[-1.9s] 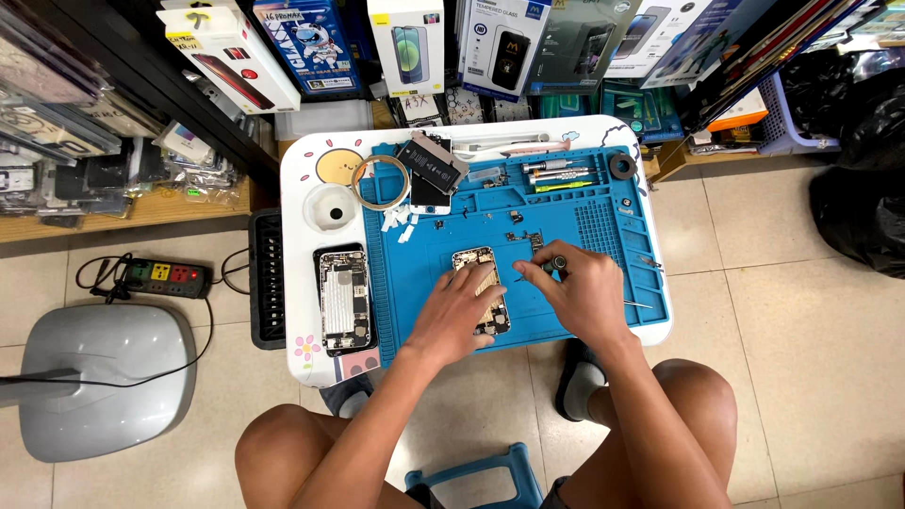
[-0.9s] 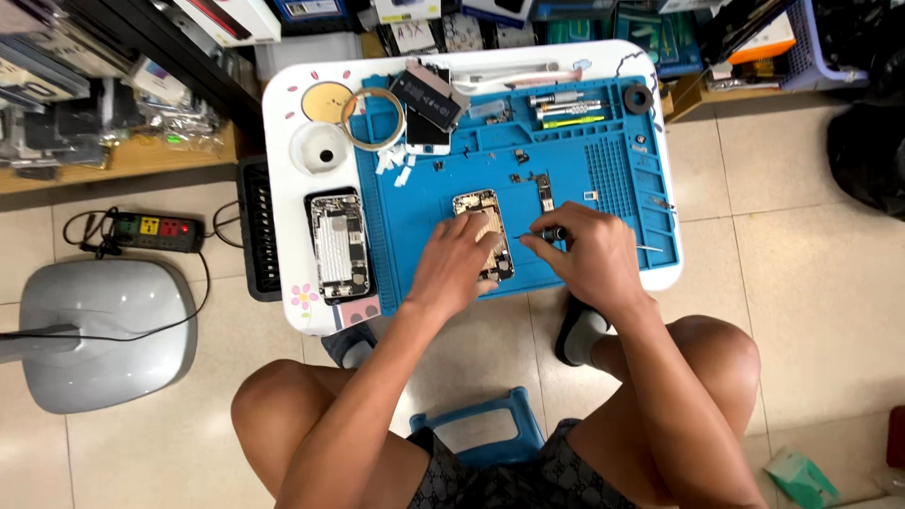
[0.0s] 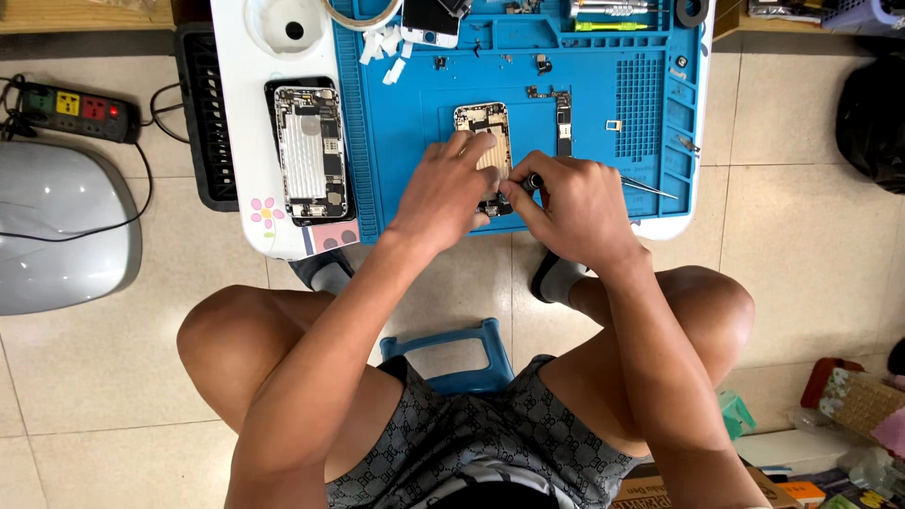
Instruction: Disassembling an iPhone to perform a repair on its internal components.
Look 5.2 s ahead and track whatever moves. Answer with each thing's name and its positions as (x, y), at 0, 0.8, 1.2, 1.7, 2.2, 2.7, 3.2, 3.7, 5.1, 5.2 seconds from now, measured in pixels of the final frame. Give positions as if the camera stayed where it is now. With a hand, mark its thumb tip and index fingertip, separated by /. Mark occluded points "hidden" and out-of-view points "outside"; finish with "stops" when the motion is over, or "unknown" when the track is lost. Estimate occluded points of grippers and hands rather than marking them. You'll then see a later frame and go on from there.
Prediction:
teal precision screwdriver: (526, 182) (518, 186) (516, 189) (509, 199) stops
right hand: (505, 182)/(516, 186) (496, 186)/(510, 187) (499, 188)/(509, 189) (497, 199)/(508, 190) (500, 197)/(539, 207) (516, 209)/(521, 196) (501, 192)/(507, 187) (497, 193)/(507, 188) (501, 203)/(508, 188) (506, 208)/(502, 196)

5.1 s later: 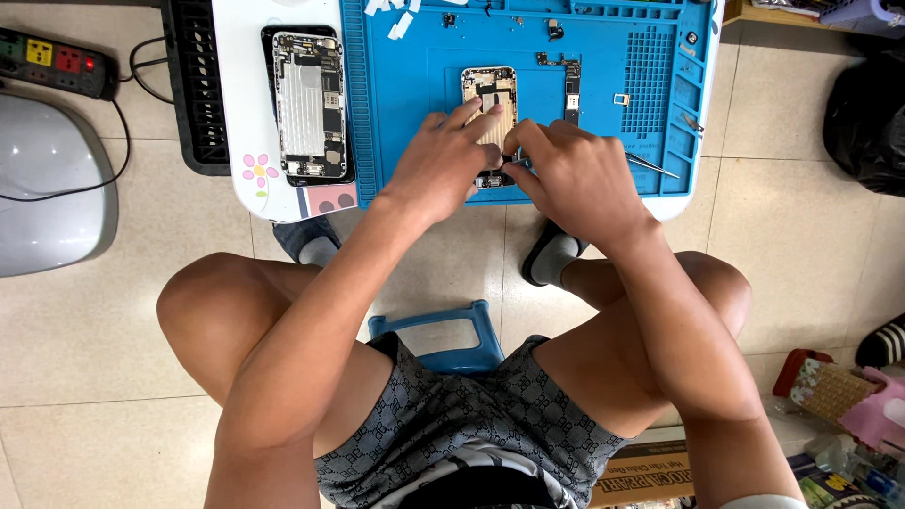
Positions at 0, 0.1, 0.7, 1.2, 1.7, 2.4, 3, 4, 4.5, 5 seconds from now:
right hand: (510, 168)/(520, 152) (515, 174)/(512, 159) (522, 174)/(520, 159) (524, 168)/(523, 153) (516, 171)/(516, 156) (515, 169)/(517, 155) (503, 163)/(518, 153) (508, 154)/(513, 157) (507, 167)/(510, 151) (517, 175)/(511, 169)

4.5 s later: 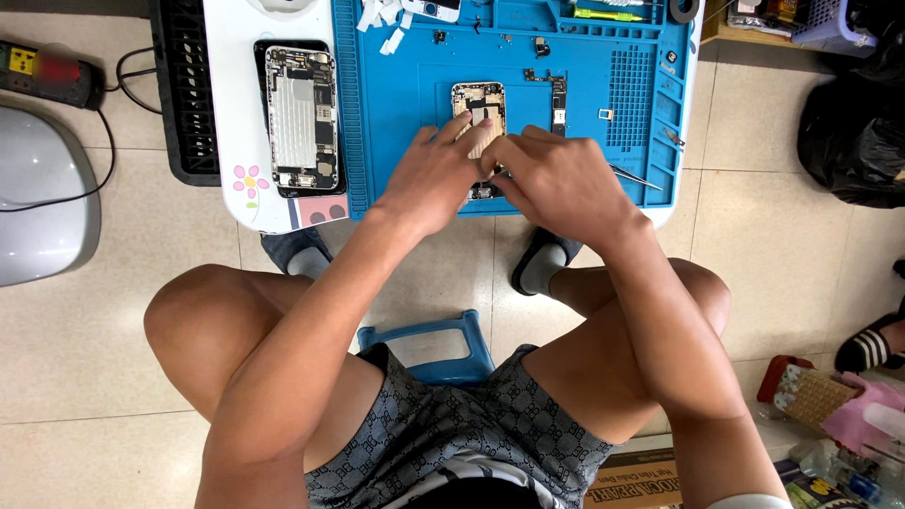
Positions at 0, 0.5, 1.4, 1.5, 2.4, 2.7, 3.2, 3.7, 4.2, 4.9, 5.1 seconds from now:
teal precision screwdriver: (503, 171) (510, 186) (556, 181) (555, 182) (545, 184) (543, 187) (540, 191) (531, 191) (542, 186) (557, 183) (557, 186)
left hand: (459, 197)/(482, 173) (458, 199)/(483, 183) (483, 199)/(487, 185) stops
right hand: (497, 179)/(500, 164) (507, 187)/(501, 181) (537, 176)/(550, 177) (526, 182)/(552, 175) (516, 176)/(557, 180) (516, 188)/(563, 214) (518, 202)/(541, 175) (506, 213)/(527, 178) (528, 182)/(532, 166) (539, 186)/(541, 167) (534, 187)/(536, 170)

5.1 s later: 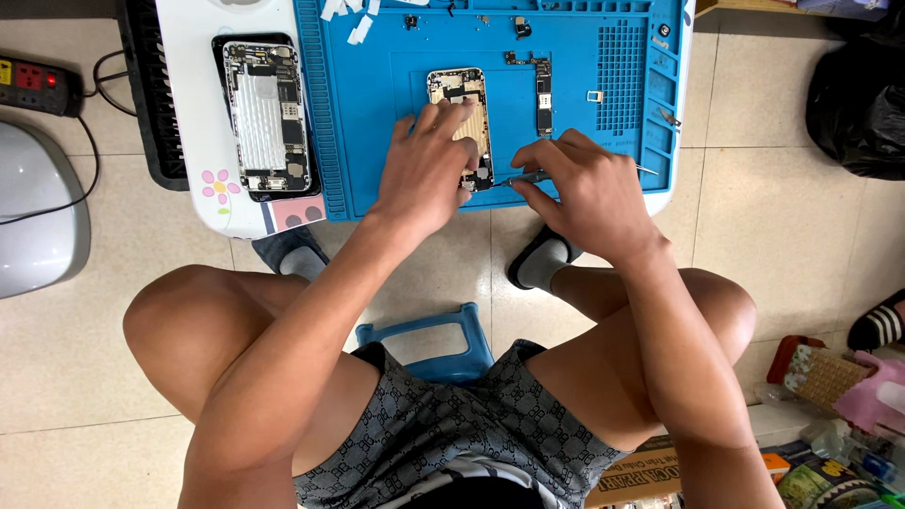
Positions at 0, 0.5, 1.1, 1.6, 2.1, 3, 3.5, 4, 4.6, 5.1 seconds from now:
teal precision screwdriver: (539, 177) (542, 175) (538, 178) (536, 180) (527, 180) (521, 179) stops
left hand: (464, 198)/(469, 173) (464, 196)/(469, 171) (463, 192)/(470, 169) (465, 197)/(476, 150) stops

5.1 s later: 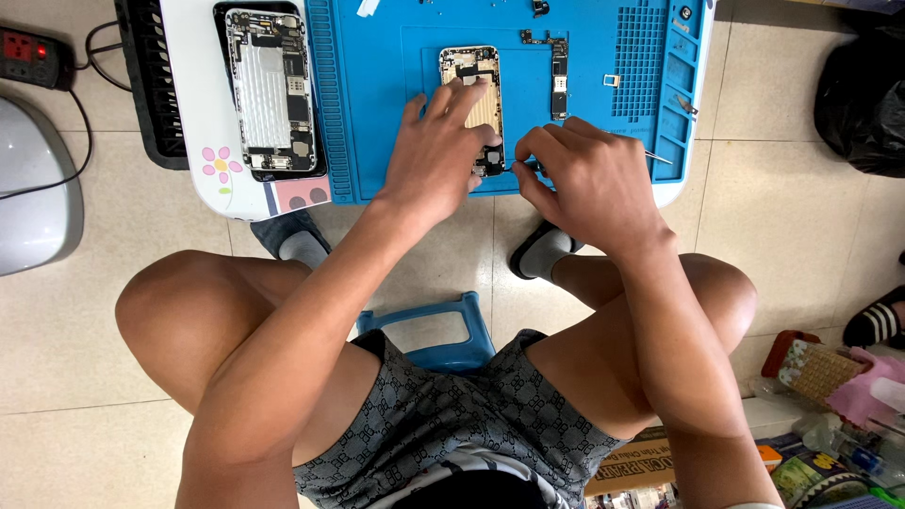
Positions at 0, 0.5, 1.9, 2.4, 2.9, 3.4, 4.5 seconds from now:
right hand: (520, 155)/(526, 158) (528, 157)/(518, 144) (525, 162)/(506, 166) (534, 171)/(507, 162) (524, 174)/(521, 164) (528, 174)/(524, 160) (505, 168)/(526, 141)

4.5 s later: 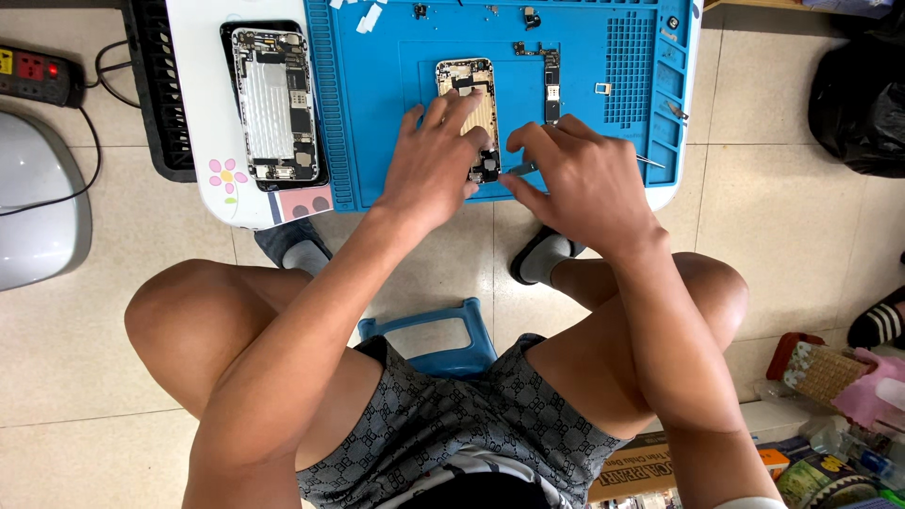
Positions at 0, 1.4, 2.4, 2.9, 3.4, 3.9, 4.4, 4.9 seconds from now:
teal precision screwdriver: (529, 167) (532, 167) (728, 21) (688, 1) (676, 41) stops
curved metal tweezers: (648, 161) (648, 161) (648, 161) (648, 161) (648, 161) (641, 163) (607, 198) (617, 179)
left hand: (474, 188)/(482, 145) (472, 189)/(481, 144) (471, 187)/(482, 147) (472, 187)/(480, 149) (476, 188)/(466, 155) (472, 188)/(465, 167) (474, 187)/(471, 165) (472, 187)/(485, 156)
right hand: (501, 174)/(521, 147) (520, 167)/(517, 159) (730, 40)/(734, 23) (686, 28)/(691, 18) (649, 131)/(640, 131) (615, 160)/(623, 146) (576, 196)/(575, 157) (577, 163)/(571, 161)

